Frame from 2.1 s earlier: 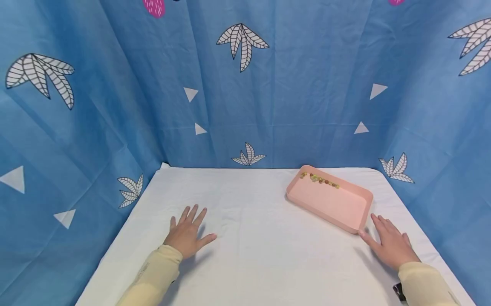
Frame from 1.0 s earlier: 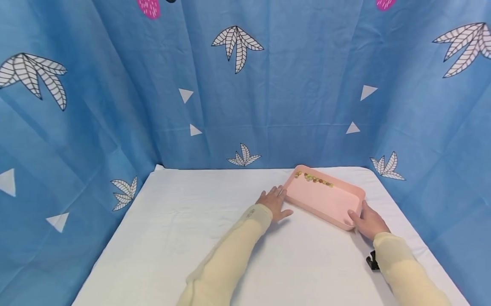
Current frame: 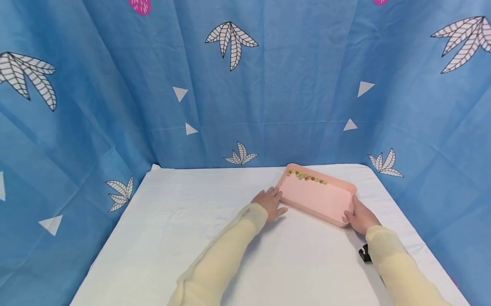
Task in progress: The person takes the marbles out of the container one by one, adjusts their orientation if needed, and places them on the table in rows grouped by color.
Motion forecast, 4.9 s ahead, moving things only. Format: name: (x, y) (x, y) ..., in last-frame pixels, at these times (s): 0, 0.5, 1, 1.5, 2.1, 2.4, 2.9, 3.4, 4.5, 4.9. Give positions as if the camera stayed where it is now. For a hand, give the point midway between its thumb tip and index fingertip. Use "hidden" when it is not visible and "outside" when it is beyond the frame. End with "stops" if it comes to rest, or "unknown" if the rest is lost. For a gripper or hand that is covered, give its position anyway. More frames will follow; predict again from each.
pink plastic tray: (315, 195) (303, 195) (284, 196) (268, 197) (261, 200) stops
olive-brown marble: (320, 181) (311, 182) (297, 182) (284, 182) (276, 184) stops
reddish-brown marble: (313, 178) (301, 180) (284, 181) (270, 182) (263, 184) stops
red marble: (306, 178) (290, 179) (275, 180) (258, 182) (251, 184) stops
right hand: (348, 203) (336, 199) (314, 195) (298, 196) (291, 198) (290, 198) (286, 202) (285, 204) (282, 204) unknown

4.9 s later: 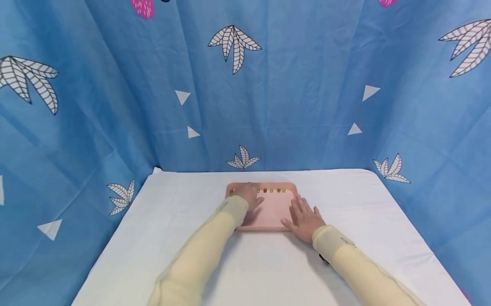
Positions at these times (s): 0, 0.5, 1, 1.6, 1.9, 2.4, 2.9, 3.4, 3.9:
olive-brown marble: (278, 190) (278, 190) (278, 190) (279, 191) (280, 192) (279, 195) (273, 194) (268, 202) (275, 220)
left hand: (258, 195) (274, 194) (279, 195) (277, 196) (279, 199) (277, 204) (271, 200) (267, 205) (275, 220)

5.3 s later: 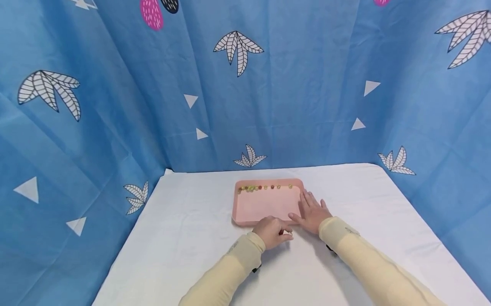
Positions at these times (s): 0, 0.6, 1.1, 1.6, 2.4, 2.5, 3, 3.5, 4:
olive-brown marble: (292, 234) (294, 236) (295, 241) (294, 242) stops
left hand: (290, 237) (292, 239) (294, 244) (293, 248) (277, 218) (273, 213) (270, 198) (263, 193) (265, 194)

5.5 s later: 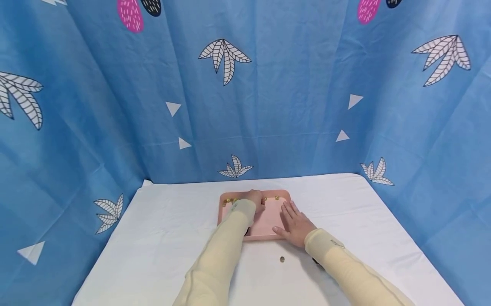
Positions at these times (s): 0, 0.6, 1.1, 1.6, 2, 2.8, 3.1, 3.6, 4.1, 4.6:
reddish-brown marble: hidden hidden hidden (253, 206) (256, 219) (262, 238) (265, 245) (267, 253) (268, 258) (267, 259)
left hand: (260, 209) (259, 210) (252, 209) (251, 211) (253, 223) (260, 243) (263, 250) (265, 256) (265, 262) (264, 263)

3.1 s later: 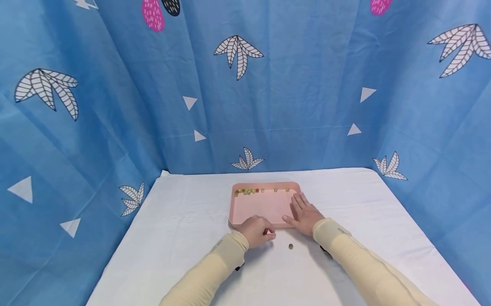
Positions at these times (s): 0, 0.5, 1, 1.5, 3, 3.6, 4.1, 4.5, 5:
reddish-brown marble: (274, 233) (277, 240) (277, 245) stops
left hand: (272, 237) (274, 243) (274, 248) (273, 249) (256, 225) (253, 203) (253, 197) stops

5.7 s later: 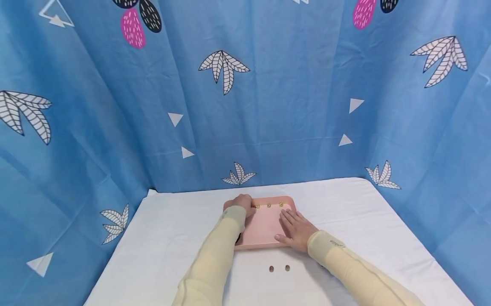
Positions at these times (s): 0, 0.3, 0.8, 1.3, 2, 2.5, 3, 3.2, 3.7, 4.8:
red marble: hidden hidden hidden (258, 210) (257, 220) (252, 231) (254, 246) (254, 254) (255, 263) (256, 269)
left hand: (251, 212) (255, 213) (255, 216) (255, 215) (256, 223) (251, 234) (252, 249) (253, 257) (253, 266) (254, 274)

